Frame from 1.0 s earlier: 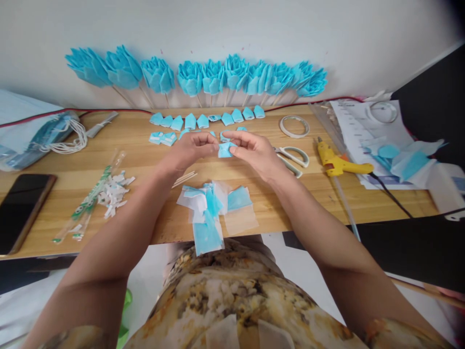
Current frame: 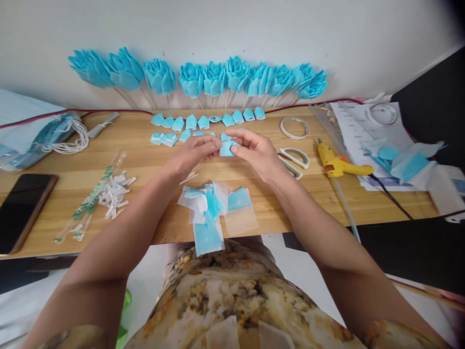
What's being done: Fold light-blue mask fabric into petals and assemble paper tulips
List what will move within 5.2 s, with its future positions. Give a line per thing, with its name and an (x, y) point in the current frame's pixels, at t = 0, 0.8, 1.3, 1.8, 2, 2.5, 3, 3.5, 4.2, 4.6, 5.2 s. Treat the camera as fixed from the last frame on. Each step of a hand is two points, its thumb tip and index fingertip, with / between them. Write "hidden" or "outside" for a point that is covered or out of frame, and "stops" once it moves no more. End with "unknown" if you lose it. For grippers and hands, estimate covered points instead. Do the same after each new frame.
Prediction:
folded light-blue fabric petal: (227, 149) (222, 157) (221, 161) (221, 159) (222, 154) (221, 152) (224, 144) (225, 138) (225, 132) (226, 134) (229, 136)
small white tape backing strip: hidden hidden hidden hidden (225, 153) (224, 151) (227, 144) (228, 138) hidden hidden hidden
left hand: (223, 142)/(217, 155) (222, 143)/(221, 151) (222, 155)/(219, 159) (221, 152)/(218, 156) (219, 148)/(217, 153) (220, 146)/(217, 150) (221, 135)/(219, 139) (212, 120)/(209, 137) (226, 143)/(228, 149) (224, 142)/(225, 147) (223, 143)/(224, 147)
right hand: (229, 148)/(223, 133) (224, 158)/(218, 135) (222, 160)/(216, 136) (221, 150)/(218, 135) (233, 137)/(223, 138) (228, 150)/(229, 154) (231, 146)/(235, 149) (234, 140)/(234, 143) (232, 140)/(233, 145) (230, 141)/(232, 145) (230, 143)/(230, 146)

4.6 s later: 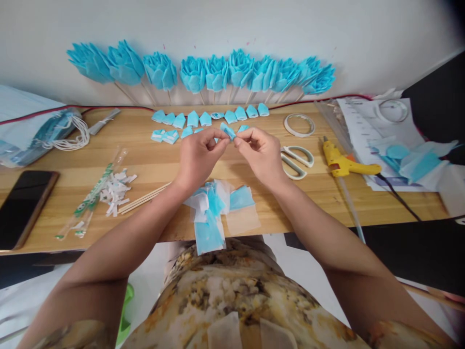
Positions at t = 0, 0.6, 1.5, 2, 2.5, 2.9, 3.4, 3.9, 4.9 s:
folded light-blue fabric petal: (228, 131) (232, 133) (232, 134) (232, 134) (232, 134) (230, 133) (234, 128) (223, 139) (220, 151)
small white tape backing strip: hidden hidden hidden hidden hidden (224, 135) (178, 103) (111, 162) hidden
left hand: (227, 139)/(227, 144) (226, 140)/(226, 145) (222, 142)/(227, 147) (222, 143)/(226, 146) (222, 142)/(226, 147) (219, 137)/(221, 143) (182, 99)/(175, 114) (108, 166)/(105, 174) (214, 158)/(207, 166)
right hand: (233, 139)/(234, 143) (233, 140)/(232, 144) (233, 142)/(232, 145) (233, 142)/(232, 146) (232, 143)/(232, 146) (236, 138)/(236, 141) (241, 132)/(244, 138) (229, 141)/(233, 145) (228, 150)/(229, 155)

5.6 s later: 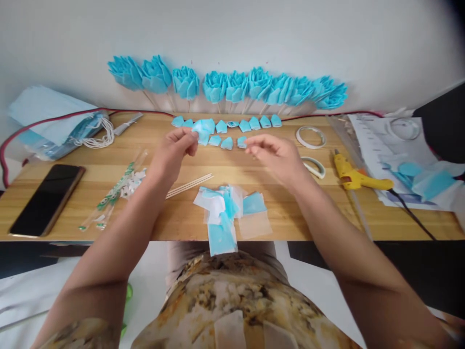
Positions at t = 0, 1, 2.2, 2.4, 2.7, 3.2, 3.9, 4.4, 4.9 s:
folded light-blue fabric petal: (204, 127) (194, 123) (211, 140) (210, 139) (208, 138) (207, 138) (207, 140) (208, 152) (210, 155)
thin wooden skewer: (188, 183) (220, 153) (247, 137) (247, 138) (246, 139) (246, 137) (245, 140) (243, 146) (248, 148)
left hand: (198, 134)/(194, 145) (192, 129)/(189, 138) (207, 140)/(205, 150) (206, 138)/(206, 152) (205, 136)/(203, 149) (204, 135)/(203, 147) (195, 125)/(202, 143) (208, 142)/(206, 153) (211, 149)/(211, 154)
right hand: (250, 148)/(241, 144) (240, 147)/(234, 152) (268, 140)/(256, 141) (268, 140)/(256, 142) (266, 140)/(255, 143) (266, 139)/(256, 141) (264, 142)/(253, 144) (262, 144)/(250, 147) (266, 143)/(252, 146)

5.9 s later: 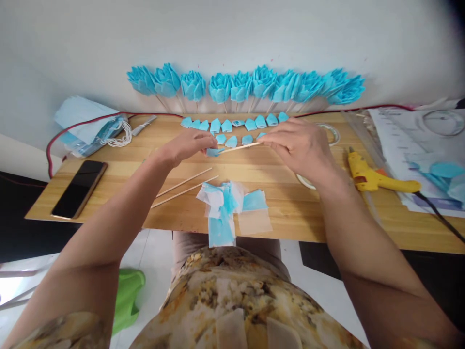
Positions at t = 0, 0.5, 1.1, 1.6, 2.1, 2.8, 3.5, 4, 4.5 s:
folded light-blue fabric petal: (213, 152) (215, 152) (216, 153) (215, 152) (216, 139) (210, 127) (196, 138) (200, 140) (203, 142)
thin wooden skewer: (251, 144) (250, 145) (251, 145) (250, 145) (248, 139) (248, 129) (202, 163) stops
left hand: (217, 143)/(214, 152) (217, 148)/(219, 148) (213, 151)/(226, 148) (216, 149)/(226, 148) (214, 140)/(221, 129) (204, 129)/(210, 115) (194, 138)/(195, 121) (200, 143)/(200, 127) (203, 143)/(204, 127)
right hand: (266, 140)/(253, 144) (267, 140)/(253, 144) (267, 139)/(254, 142) (266, 140)/(253, 143) (262, 136)/(255, 139) (270, 130)/(265, 130) (216, 130)/(211, 135) (205, 131)/(211, 142) (212, 137)/(216, 144)

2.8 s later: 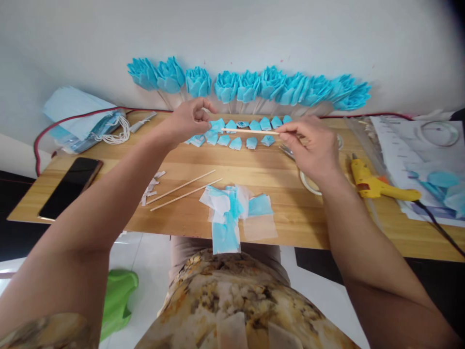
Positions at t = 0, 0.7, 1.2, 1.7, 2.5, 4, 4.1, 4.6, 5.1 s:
folded light-blue fabric petal: (216, 127) (203, 138) (207, 141) (210, 144) (212, 140) (202, 155) stops
thin wooden skewer: (258, 132) (207, 164) stops
left hand: (209, 129)/(216, 114) (200, 139)/(202, 121) (206, 144)/(207, 127) (209, 145)/(210, 128) (208, 137)/(204, 120) (184, 158)/(192, 162) (187, 160)/(193, 166) (190, 164)/(196, 165) (189, 165)/(195, 167)
right hand: (280, 133)/(274, 133) (223, 131)/(217, 136) (213, 132)/(217, 143) (219, 139)/(222, 145) (221, 137)/(222, 143) (210, 148)/(211, 153) (211, 148)/(211, 154) (213, 140)/(205, 144) (210, 140)/(200, 147)

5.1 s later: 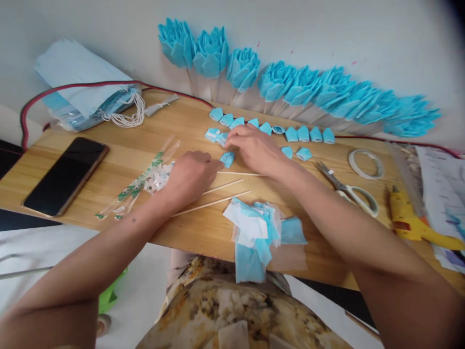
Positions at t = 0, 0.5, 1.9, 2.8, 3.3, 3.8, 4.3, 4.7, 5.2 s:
folded light-blue fabric petal: (222, 139) (222, 139) (251, 148) (255, 158) (256, 157) (265, 157) stops
left hand: (212, 168)/(216, 169) (216, 168)/(217, 169) (253, 158)/(240, 166) (254, 166)/(242, 172) unknown
right hand: (241, 143)/(226, 148) (230, 133)/(227, 136) (264, 156)/(256, 156) (267, 161)/(263, 169) (267, 164)/(268, 172) (267, 167)/(266, 173) (265, 170)/(263, 177) (265, 170)/(263, 176) (272, 165)/(269, 170)

